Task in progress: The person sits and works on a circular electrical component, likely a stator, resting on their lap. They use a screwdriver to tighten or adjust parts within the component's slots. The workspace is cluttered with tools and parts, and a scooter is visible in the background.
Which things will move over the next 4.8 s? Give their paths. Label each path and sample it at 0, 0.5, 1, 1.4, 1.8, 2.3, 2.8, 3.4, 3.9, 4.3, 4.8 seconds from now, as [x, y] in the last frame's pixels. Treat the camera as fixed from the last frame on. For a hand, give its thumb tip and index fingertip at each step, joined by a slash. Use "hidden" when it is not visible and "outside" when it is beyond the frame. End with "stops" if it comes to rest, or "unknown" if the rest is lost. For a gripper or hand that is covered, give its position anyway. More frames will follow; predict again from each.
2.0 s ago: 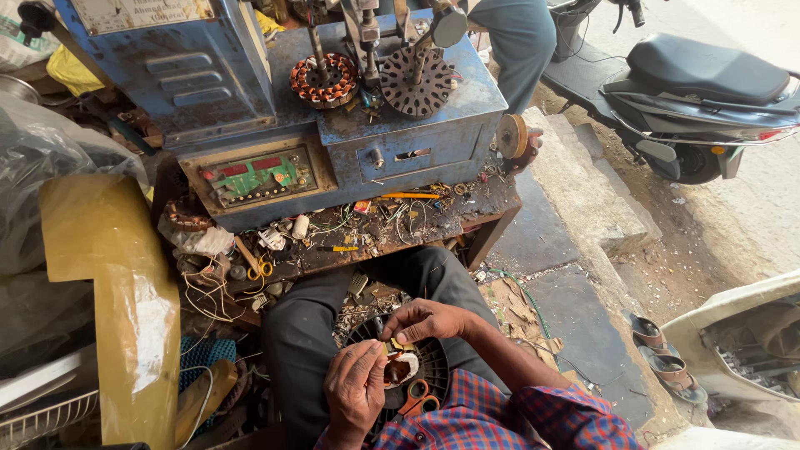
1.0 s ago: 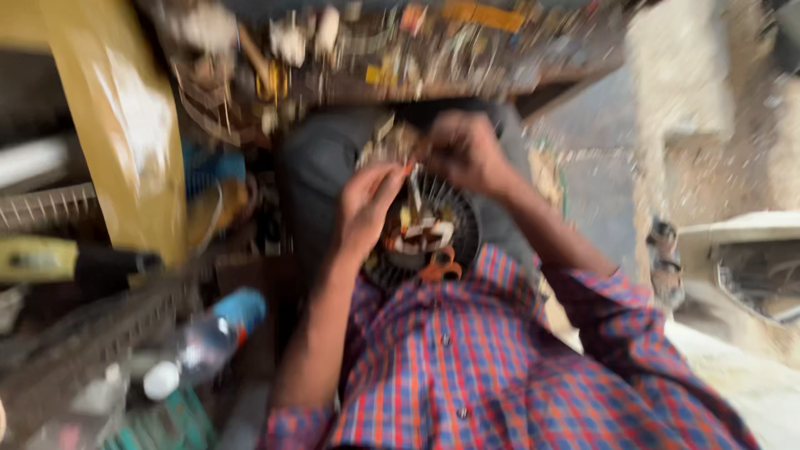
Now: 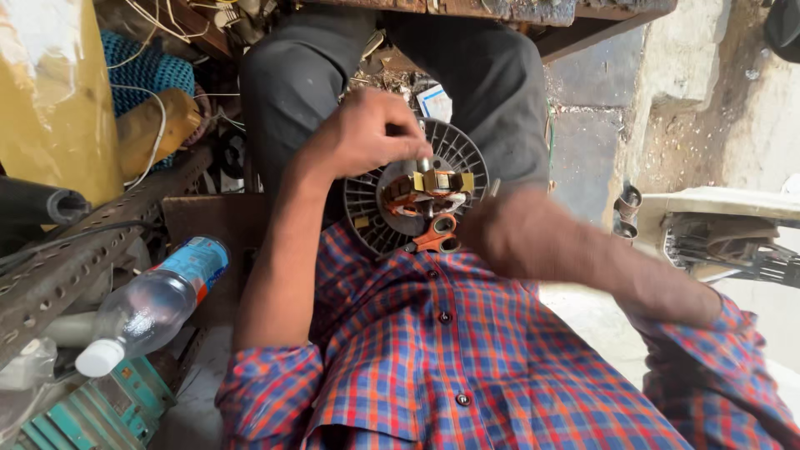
copper-wound stator with metal shaft: [422, 190] [426, 185] [432, 186] [435, 191] [429, 190] [437, 184] [419, 200] [429, 188] [428, 193] [432, 192] [439, 188]
thin copper wire: [458, 221] [443, 177] [428, 130] [431, 129] [433, 128] [436, 126] hidden hidden hidden [466, 240] [442, 126]
left hand: [434, 156]/[423, 148] [444, 129]/[425, 129] [417, 210]/[408, 212] [440, 181]/[437, 175] [467, 141]/[447, 136] [403, 187]/[397, 192] [439, 238]/[434, 227] [435, 215]/[432, 209] [443, 141]/[419, 140] [430, 156]/[424, 150] [414, 197]/[408, 198]
right hand: [463, 240]/[455, 235] [475, 116]/[468, 108] [442, 134]/[436, 131] [453, 240]/[447, 232] [467, 126]/[469, 123] [448, 134]/[447, 132] [448, 196]/[438, 192] [465, 265]/[439, 246] [561, 25]/[562, 22] [482, 261]/[470, 262] [450, 125]/[448, 124]

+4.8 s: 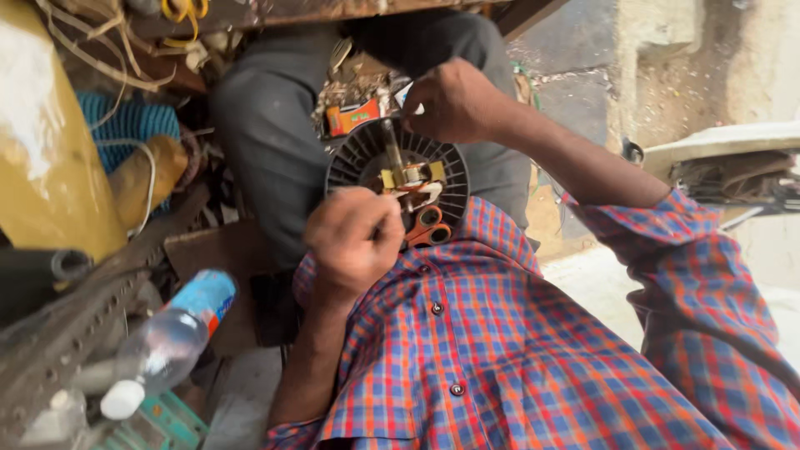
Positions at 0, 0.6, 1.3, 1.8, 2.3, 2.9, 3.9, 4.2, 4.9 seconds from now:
copper-wound stator with metal shaft: [411, 185] [407, 182] [418, 172] [395, 194] [410, 186] [416, 189] [441, 189] [439, 188] [443, 196]
thin copper wire: [402, 125] [391, 136] [404, 119] hidden hidden hidden [423, 111] [421, 107] hidden
left hand: [385, 199]/[379, 201] [403, 208]/[397, 204] [395, 187]/[383, 186] [403, 222]/[401, 215] [399, 175]/[391, 165] [419, 198]/[395, 144] [452, 190]/[447, 162] [446, 188]/[445, 169] [452, 194]/[453, 175]
right hand: [414, 122]/[412, 121] [420, 153]/[413, 144] [424, 125]/[419, 123] [418, 187]/[412, 184] [424, 232]/[411, 226] [415, 129]/[416, 116] [421, 102]/[426, 99] [429, 102]/[431, 100] [437, 102]/[444, 75]

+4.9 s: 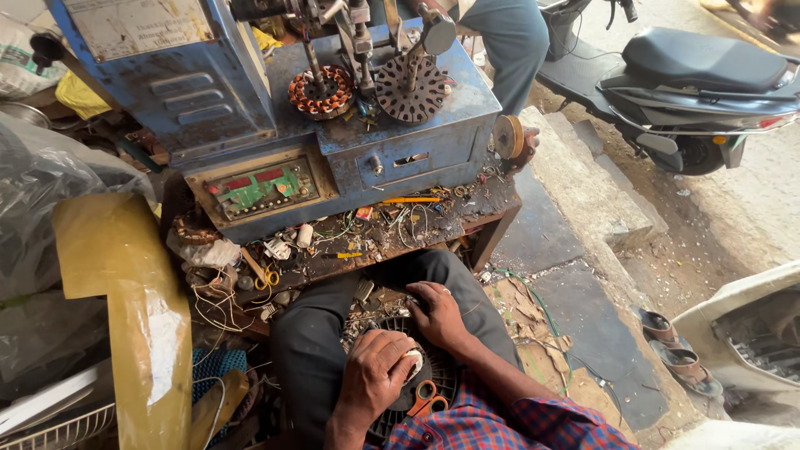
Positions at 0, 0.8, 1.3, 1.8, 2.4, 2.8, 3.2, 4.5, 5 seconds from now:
copper-wound stator with metal shaft: [408, 360] [396, 360] [396, 362] [393, 363] [398, 365] [399, 365] [404, 361] [371, 360] [385, 369]
left hand: [414, 358]/[411, 343] [390, 361]/[379, 353] [392, 356]/[383, 359] [384, 361]/[376, 349] [397, 366]/[384, 347] [394, 369]/[382, 350] [396, 366]/[384, 348] [401, 375]/[396, 367] [381, 326]/[366, 330]
right hand: [408, 304]/[408, 288] [408, 302]/[408, 282] [409, 303]/[409, 283] [399, 302]/[397, 281] [408, 305]/[408, 282] [402, 303]/[403, 281] [382, 344]/[370, 347] [387, 354]/[379, 351] [429, 385]/[432, 379]

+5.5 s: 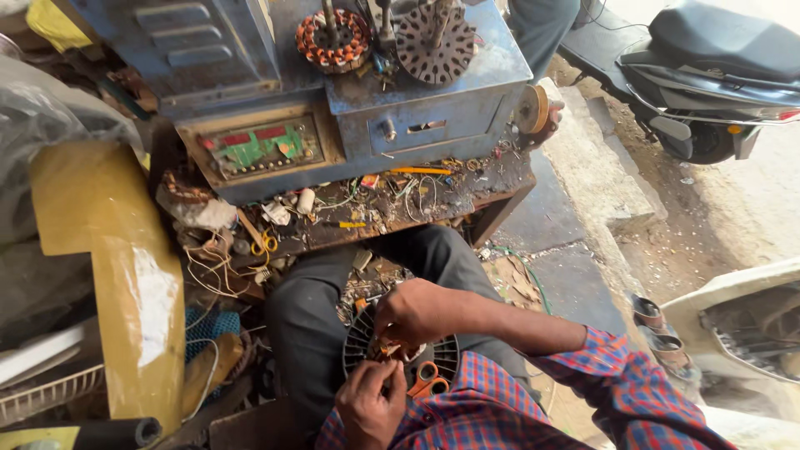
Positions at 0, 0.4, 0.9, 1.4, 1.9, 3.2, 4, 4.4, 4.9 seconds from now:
thin copper wire: [380, 342] [379, 311] [468, 303] [406, 288] [378, 320] [382, 330] [384, 298] hidden hidden
left hand: [399, 362]/[392, 361] [374, 321]/[366, 327] [376, 314]/[366, 329] [391, 311]/[382, 315] [399, 357]/[394, 351] [397, 363]/[393, 357] [369, 342]/[364, 342] [387, 336]/[383, 333] [396, 304]/[387, 301]
right hand: [387, 343]/[383, 343] [387, 310]/[385, 307] [392, 299]/[394, 291] [421, 284]/[422, 279] [394, 322]/[388, 320] [401, 322]/[394, 325] [397, 295]/[394, 293] [422, 382]/[416, 381] [439, 339]/[436, 338]

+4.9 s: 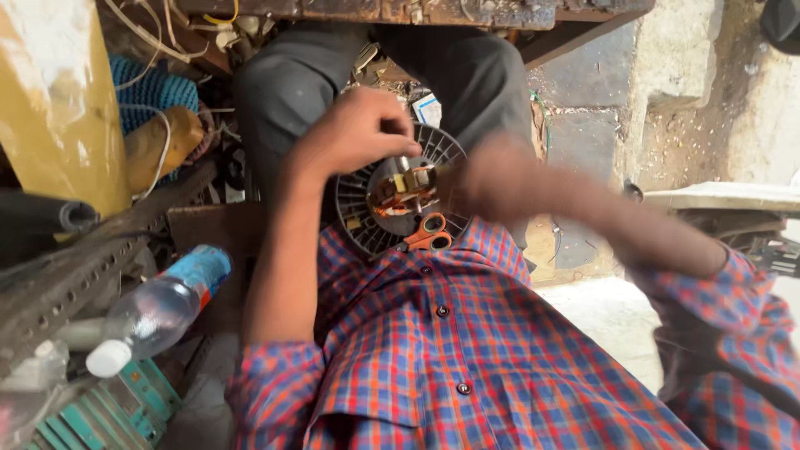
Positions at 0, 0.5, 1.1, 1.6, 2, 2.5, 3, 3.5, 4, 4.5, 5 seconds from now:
thin copper wire: hidden hidden [395, 156] [396, 153] [429, 119] [424, 221] [391, 174] [388, 152] [394, 164] [400, 176] [406, 188]
left hand: [432, 141]/[420, 133] [382, 131]/[381, 89] [412, 189]/[397, 180] [412, 195]/[410, 184] [412, 156]/[396, 153] [409, 146]/[405, 135] [418, 214]/[411, 211] [409, 201]/[403, 198] [417, 139]/[407, 135] [390, 160]/[382, 165] [422, 232]/[415, 228]
right hand: [466, 196]/[462, 192] [432, 120]/[438, 44] [415, 139]/[394, 145] [395, 147]/[397, 153] [436, 125]/[446, 112] [450, 249]/[454, 244] [403, 177]/[395, 171] [416, 147]/[417, 140] [450, 189]/[440, 189] [427, 126]/[427, 115] [425, 192]/[412, 178]

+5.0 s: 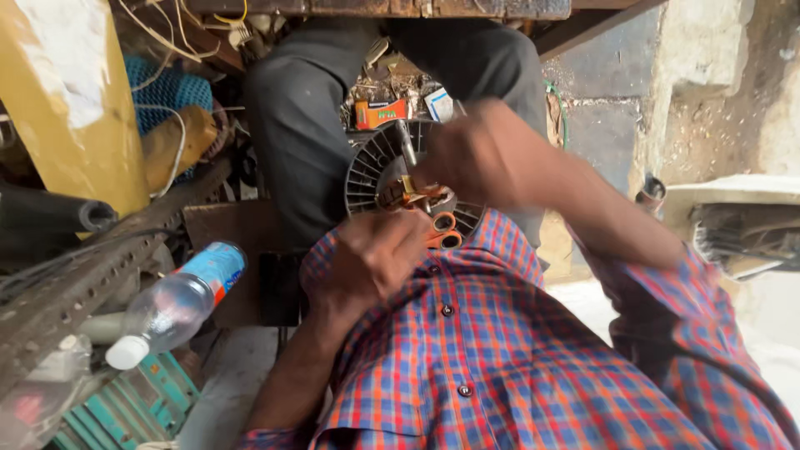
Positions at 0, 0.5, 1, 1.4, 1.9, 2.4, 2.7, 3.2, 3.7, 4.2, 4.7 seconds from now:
copper-wound stator with metal shaft: [412, 193] [421, 182] [413, 175] stops
thin copper wire: [415, 183] [434, 214] [464, 157] [485, 116] stops
left hand: [431, 228]/[423, 224] [429, 147]/[423, 139] [329, 155]/[328, 158] [344, 136]/[343, 128] [345, 125]/[343, 117] [351, 133]/[348, 121] [352, 130]/[349, 117] [352, 134]/[349, 122] [349, 137]/[350, 127] stops
right hand: [434, 186]/[421, 172] [462, 237]/[465, 231] [482, 107]/[483, 61] [498, 195]/[501, 187] [485, 172]/[488, 165] [483, 167]/[488, 160] [483, 165]/[487, 157] [484, 170]/[485, 160] [484, 173]/[485, 163] [479, 171]/[483, 158] [484, 164]/[486, 156]

